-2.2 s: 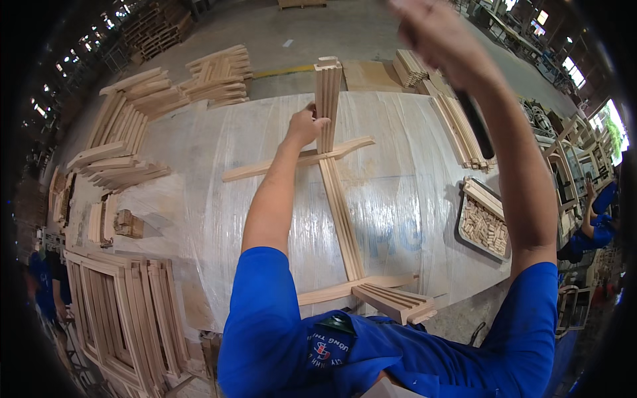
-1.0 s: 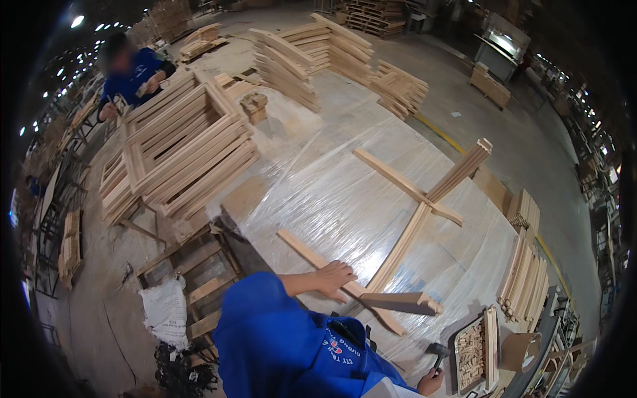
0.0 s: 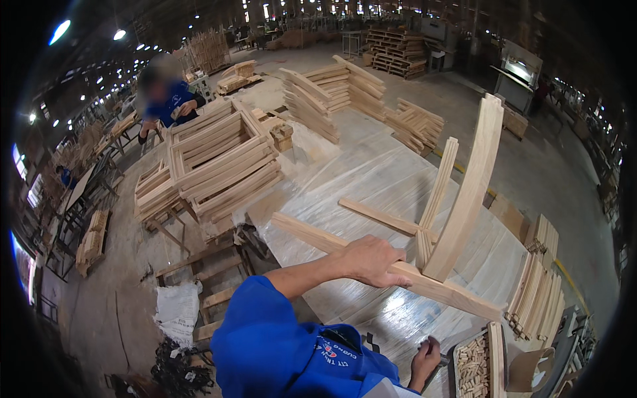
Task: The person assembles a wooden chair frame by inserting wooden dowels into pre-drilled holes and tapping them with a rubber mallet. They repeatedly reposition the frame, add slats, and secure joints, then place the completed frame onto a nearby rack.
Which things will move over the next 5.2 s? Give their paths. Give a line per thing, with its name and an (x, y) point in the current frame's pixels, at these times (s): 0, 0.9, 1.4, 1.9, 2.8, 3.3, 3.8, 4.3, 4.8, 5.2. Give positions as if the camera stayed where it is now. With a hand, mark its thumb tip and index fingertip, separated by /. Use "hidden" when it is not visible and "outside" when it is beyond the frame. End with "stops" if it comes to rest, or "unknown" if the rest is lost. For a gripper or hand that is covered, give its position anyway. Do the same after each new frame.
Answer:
black rubber mallet: (437, 368) (434, 372) (430, 378) (438, 387) (443, 380) stops
wooden chair leg assembly with rails: (424, 249) (447, 197) (434, 193) (442, 197) (436, 196) (440, 200) (439, 198) (443, 200) (441, 199) (436, 200)
left hand: (405, 285)/(393, 265) (433, 142)/(413, 145) (413, 125)/(405, 120) (427, 126)/(414, 121) (420, 122)/(407, 117) (426, 128)/(412, 121) (421, 126)/(408, 120) (427, 128)/(415, 124) (444, 158)/(419, 149) (420, 161)/(418, 152)
right hand: (426, 342)/(428, 339) (411, 353)/(419, 347) (420, 371)/(437, 373) (433, 381)/(443, 380) (433, 376)/(448, 379) (434, 377)/(448, 379) (434, 377)/(448, 380) (434, 377)/(447, 381) (438, 375)/(452, 377) (453, 357)/(465, 356)

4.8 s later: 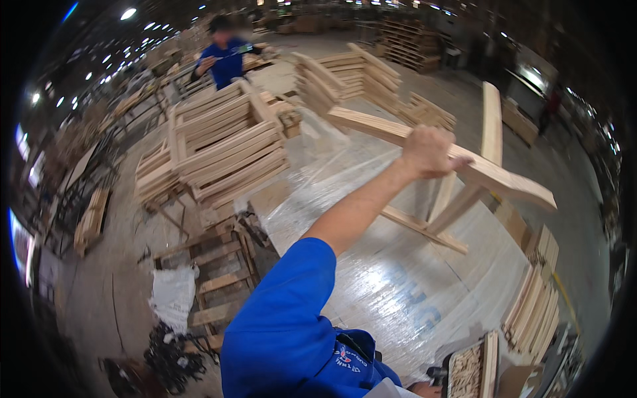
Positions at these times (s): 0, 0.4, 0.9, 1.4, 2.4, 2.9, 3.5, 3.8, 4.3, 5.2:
wooden chair leg assembly with rails: (462, 204) (458, 206) (424, 263) (313, 184) (399, 217) (360, 206) (353, 206) (352, 276) (303, 301) (307, 286)
left hand: (470, 162)/(443, 149) (445, 161)/(444, 152) (425, 149)/(416, 122) (314, 66)/(311, 50) (290, 111)/(296, 103) (290, 105)/(300, 95) (241, 95)/(243, 91) (214, 99)/(209, 89) (212, 105)/(207, 96) (211, 101)/(205, 92)
right hand: (432, 380)/(445, 384) (449, 365)/(461, 364) (394, 281)/(401, 263) (337, 216)/(347, 218) (386, 210)/(393, 222) (363, 166)/(390, 169) (352, 176)/(382, 171) (350, 250)/(387, 248) (309, 297)/(336, 288) (314, 290)/(344, 280)

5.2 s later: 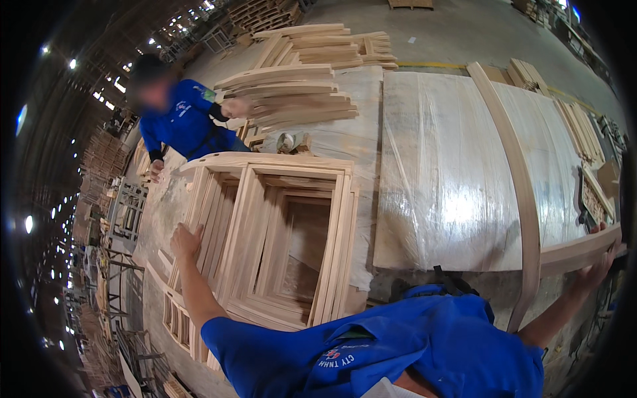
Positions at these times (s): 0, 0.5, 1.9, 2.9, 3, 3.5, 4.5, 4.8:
wooden chair leg assembly with rails: (582, 253) (620, 230) hidden hidden hidden (602, 97) (585, 88) (583, 94)
wooden chair back frame: (237, 224) (234, 231) (528, 166) (538, 173) stops
left hand: (199, 225)/(178, 224) (164, 235)/(140, 225) (526, 150)/(505, 146) (604, 215)/(605, 188) (601, 208)/(599, 194) (588, 195)/(584, 183) (579, 192)/(572, 178) (579, 189)/(569, 173)

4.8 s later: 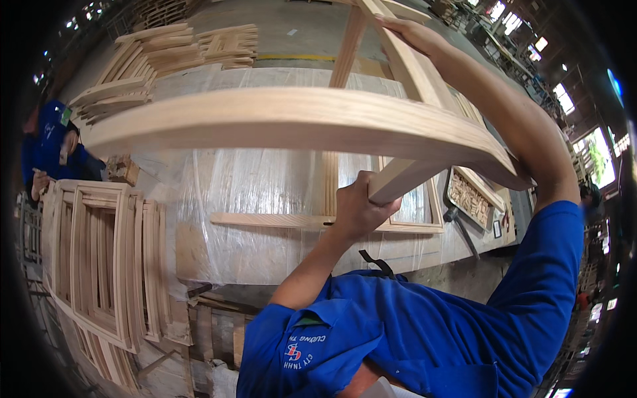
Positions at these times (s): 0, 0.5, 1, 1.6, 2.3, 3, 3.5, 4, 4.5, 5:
black rubber mallet: (461, 229) (461, 229) (456, 229) (462, 229) hidden outside outside (397, 7) (586, 118) (540, 308)
wooden chair leg assembly with rails: (413, 65) (370, 50) (378, 23) (364, 44) (385, 60) (406, 73) (396, 66) (387, 74) (393, 71) (362, 60)
left hand: (400, 197)/(378, 177) (375, 182)/(363, 172) (364, 165)/(356, 170) (371, 177)/(361, 171) (384, 192)/(370, 170) (390, 209)/(378, 178) (385, 207)/(370, 180) (388, 224)/(381, 201) (387, 201)/(370, 178) (367, 182)/(355, 173)
right hand: (372, 15)/(372, 35) (531, 80)/(525, 83) (458, 244)/(467, 237) (463, 242)/(463, 248) unknown

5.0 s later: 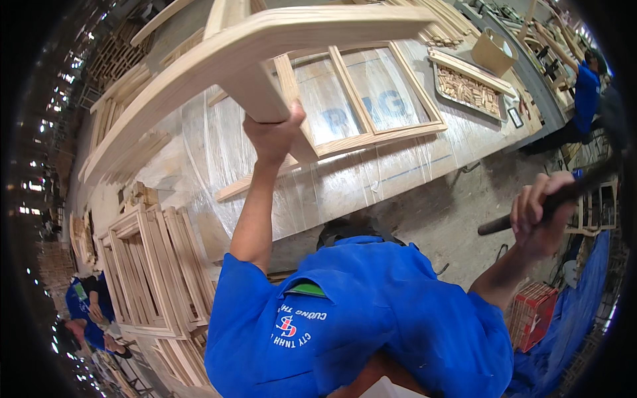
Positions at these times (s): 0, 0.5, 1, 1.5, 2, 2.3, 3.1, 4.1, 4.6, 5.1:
black rubber mallet: (567, 191) (371, 162) (370, 165) (415, 172) (313, 241) hidden hidden (437, 229) (456, 171) (442, 136)
wooden chair leg assembly with rails: (227, 15) (223, 0) (231, 24) (257, 3) (259, 4) (271, 8) (253, 4) (215, 13) outside outside
wooden chair back frame: (333, 99) (333, 99) (333, 99) (333, 99) (333, 99) (333, 99) (333, 99) (331, 94) (329, 58) (333, 61)
left hand: (297, 102)/(282, 100) (289, 94)/(271, 91) (298, 106)/(279, 103) (310, 107)/(287, 99) (317, 104)/(292, 97) (326, 106)/(303, 96) (319, 115)/(299, 102) (285, 113)/(265, 108) (314, 65)/(287, 62) (298, 74)/(286, 81)
right hand: (572, 207)/(547, 186) (371, 173)/(380, 175) (368, 174)/(377, 175) (435, 215)/(445, 209) (285, 126)/(341, 97) (490, 334)/(515, 279) (432, 256)/(444, 296) (435, 241)/(438, 244) (454, 181)/(460, 179) (449, 133)/(450, 124)

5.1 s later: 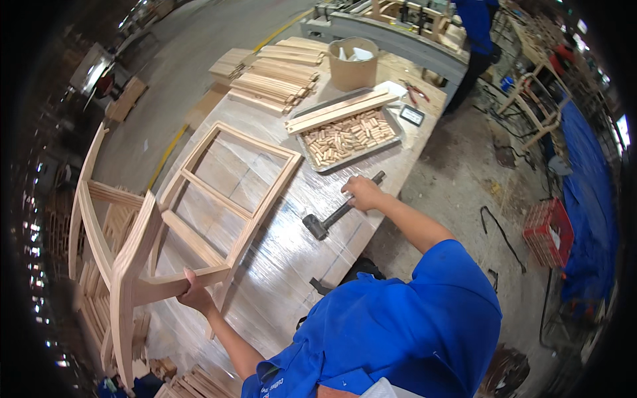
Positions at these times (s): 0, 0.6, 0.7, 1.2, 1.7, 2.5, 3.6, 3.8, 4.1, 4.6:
wooden slat with end holes: (342, 114) (346, 111) (338, 118) (281, 177) (274, 197) (355, 128) (339, 131) stops
wooden slat with end holes: (337, 108) (337, 108) (337, 108) (337, 108) (337, 108) (337, 108) (353, 65) (336, 48) (269, 125) (229, 230)
left hand: (185, 266)/(183, 270) (189, 283)/(185, 287) (201, 293)/(195, 298) (282, 237)/(261, 229) (264, 267)/(261, 253) (278, 257)/(279, 255) (242, 256)/(227, 247) (191, 272)/(162, 266) (180, 235)/(136, 218) (204, 224)/(143, 211)
right hand: (347, 199)/(343, 188) (349, 105)/(346, 112) (345, 109)/(343, 115) (289, 158)/(292, 165) (279, 142)/(275, 150) (384, 108)/(374, 110) (352, 59)/(360, 57) (339, 32)/(344, 24) (251, 131)/(247, 129) (209, 245)/(212, 240)

